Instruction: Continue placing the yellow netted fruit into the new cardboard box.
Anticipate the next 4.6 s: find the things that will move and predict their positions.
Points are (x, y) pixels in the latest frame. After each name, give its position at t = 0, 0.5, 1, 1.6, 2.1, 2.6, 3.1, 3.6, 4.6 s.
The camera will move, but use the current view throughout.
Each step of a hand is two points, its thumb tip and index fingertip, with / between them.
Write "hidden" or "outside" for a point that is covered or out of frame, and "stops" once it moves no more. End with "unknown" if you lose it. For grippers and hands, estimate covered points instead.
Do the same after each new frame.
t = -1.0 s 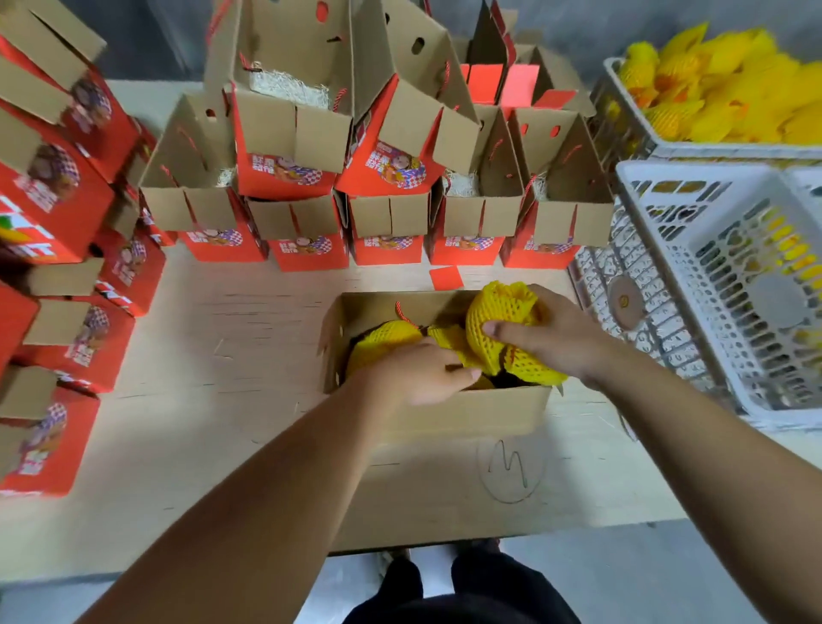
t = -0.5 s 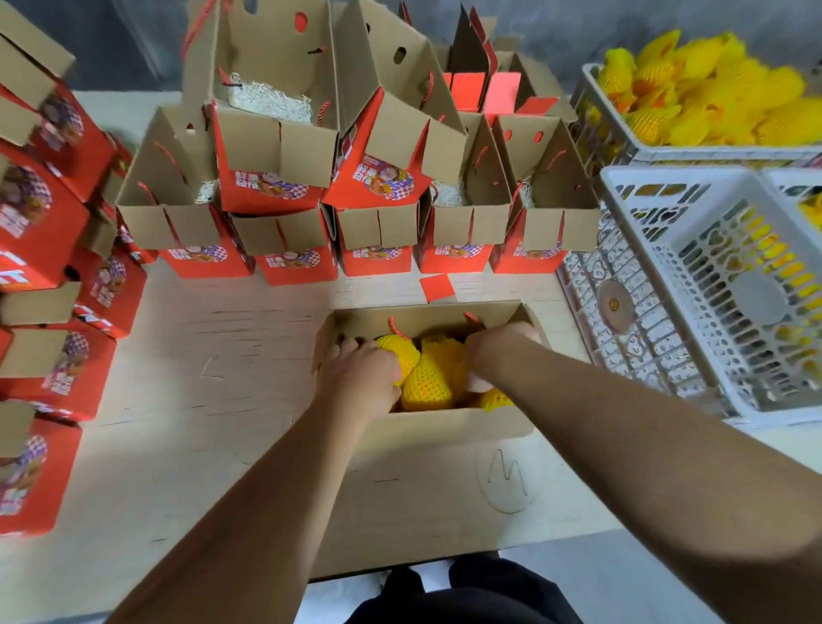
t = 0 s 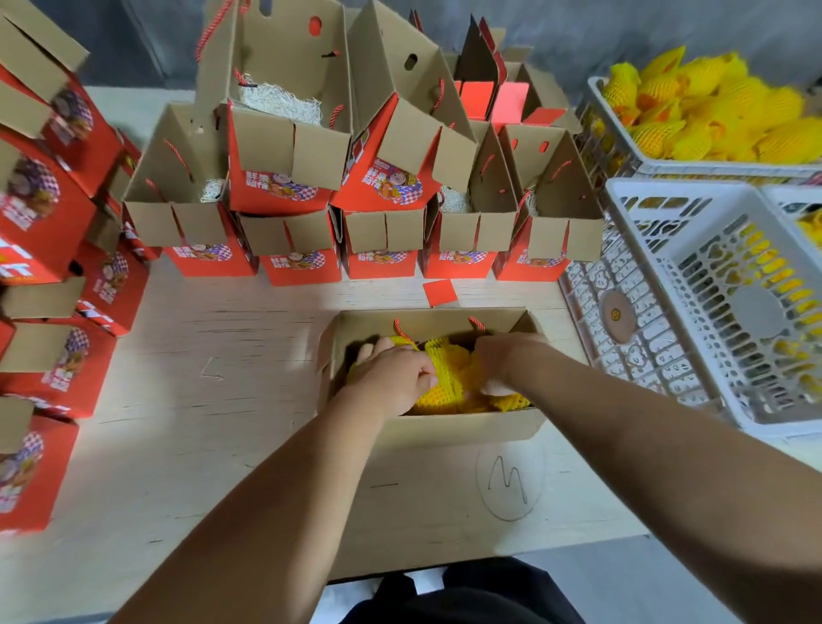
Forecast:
yellow netted fruit: (498, 386) (512, 367) (512, 367) (493, 374) (490, 367) (547, 358) hidden hidden hidden
yellow netted fruit: (446, 376) (445, 352) (414, 348) (400, 346) (402, 345) (453, 353) stops
yellow netted fruit: (383, 360) (376, 385) stops
yellow netted fruit: hidden hidden hidden hidden hidden hidden hidden outside (570, 315)
yellow netted fruit: hidden hidden hidden hidden hidden hidden outside outside (673, 307)
left hand: (437, 375)/(431, 378) (469, 371)/(442, 319) (422, 335)/(426, 323) (410, 340)/(383, 327) (418, 324)/(392, 328) (743, 319)/(748, 310) outside outside (549, 268)/(573, 278)
right hand: (481, 384)/(491, 375) (405, 278)/(417, 293) (407, 315)/(405, 330) (496, 367)/(474, 332) (490, 347)/(476, 322) (724, 333)/(716, 312) outside outside (655, 294)/(616, 279)

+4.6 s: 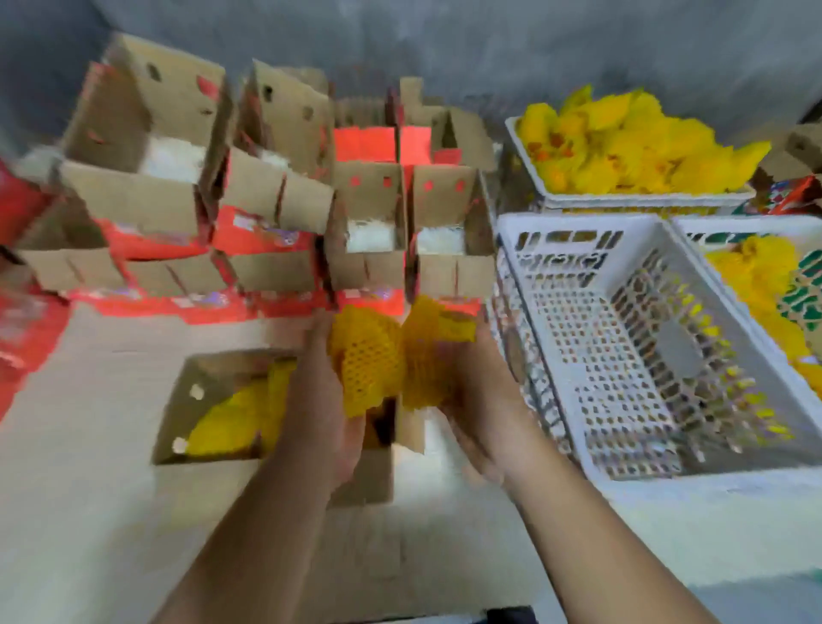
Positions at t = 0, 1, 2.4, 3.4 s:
open cardboard fruit box: (283, 427) (283, 427) outside outside
yellow netted fruit: (366, 358) (288, 403) outside outside
yellow netted fruit: (434, 351) (318, 398) outside outside
left hand: (337, 309)/(372, 319) (289, 430)/(272, 390) outside outside
right hand: (431, 336)/(414, 320) (317, 392)/(352, 374) (143, 341)/(92, 323) outside

